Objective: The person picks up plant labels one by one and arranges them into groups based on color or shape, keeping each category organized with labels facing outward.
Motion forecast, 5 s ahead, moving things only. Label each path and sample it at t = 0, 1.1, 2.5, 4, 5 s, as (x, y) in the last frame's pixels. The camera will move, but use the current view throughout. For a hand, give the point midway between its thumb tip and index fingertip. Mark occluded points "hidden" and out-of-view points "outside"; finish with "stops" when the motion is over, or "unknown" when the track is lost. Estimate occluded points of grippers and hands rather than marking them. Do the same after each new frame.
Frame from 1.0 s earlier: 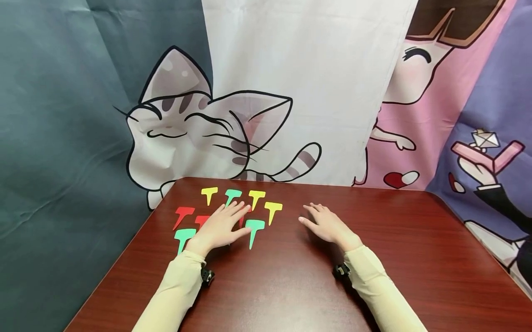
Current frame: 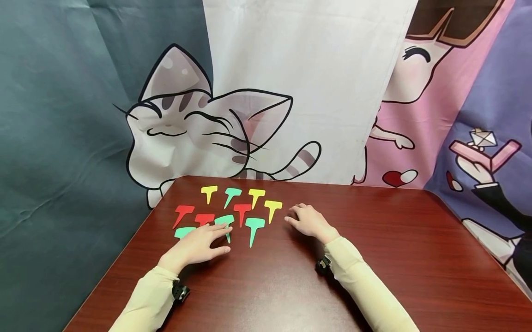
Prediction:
left hand: (229, 241) (218, 255) unknown
right hand: (287, 215) (278, 216) stops

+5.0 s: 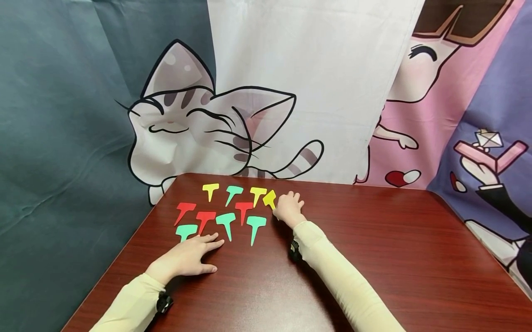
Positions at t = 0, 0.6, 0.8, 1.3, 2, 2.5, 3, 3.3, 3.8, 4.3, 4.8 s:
yellow T-shaped plant label: (270, 199) (270, 200) (271, 200) (276, 200) (296, 198) (312, 199) (332, 200) (341, 201) (355, 202) (367, 205) (375, 206)
right hand: (277, 211) (276, 214) (276, 215) (281, 214) (301, 212) (318, 212) (338, 213) (346, 216) (361, 218) (374, 220) (382, 224)

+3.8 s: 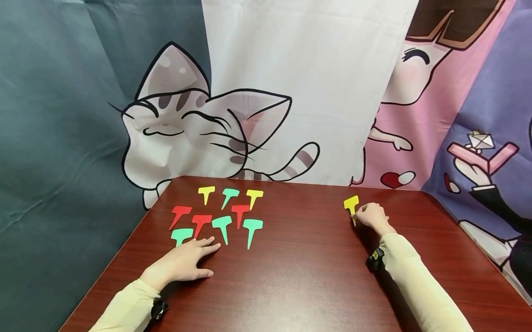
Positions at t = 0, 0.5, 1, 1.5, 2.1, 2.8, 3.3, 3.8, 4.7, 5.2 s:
yellow T-shaped plant label: (352, 204) (363, 206) (371, 208) (375, 210) stops
right hand: (358, 219) (370, 222) (378, 225) (382, 226) (383, 226) (385, 225) (387, 224) (387, 224) (389, 218) (386, 214)

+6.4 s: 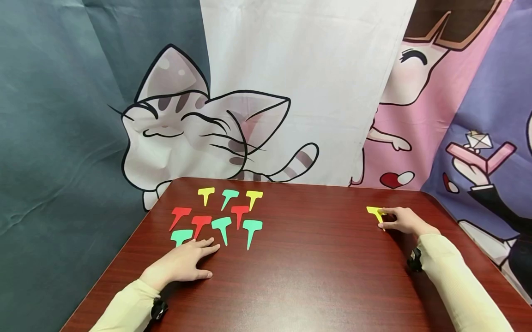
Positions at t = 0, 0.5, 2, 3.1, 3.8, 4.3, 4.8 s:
left hand: (214, 262) (213, 261) (229, 229) (245, 207) (249, 203) (249, 204) (250, 200)

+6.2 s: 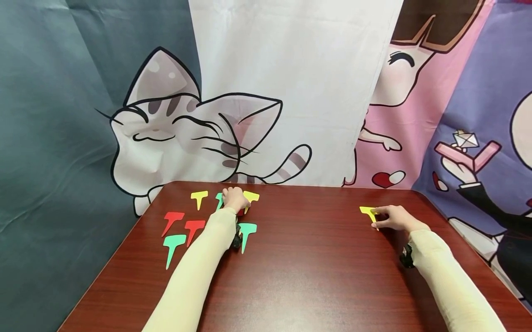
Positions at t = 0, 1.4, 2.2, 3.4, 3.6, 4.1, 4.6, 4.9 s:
yellow T-shaped plant label: (251, 197) (255, 195) (262, 197) (296, 203) (300, 204) (308, 205) (322, 206) (328, 208)
left hand: (244, 202) (249, 203) (257, 206) (291, 209) (295, 210) (304, 209) (317, 212) (325, 215)

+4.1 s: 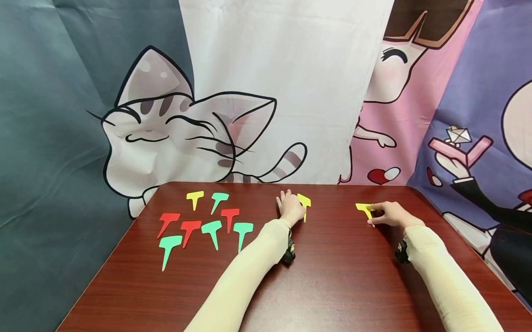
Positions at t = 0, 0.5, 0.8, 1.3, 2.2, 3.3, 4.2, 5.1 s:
yellow T-shaped plant label: (304, 203) (318, 204) (324, 206) (333, 207) (341, 209) stops
left hand: (300, 207) (314, 210) (321, 213) (330, 215) (338, 213) (341, 218) (331, 210) (299, 196)

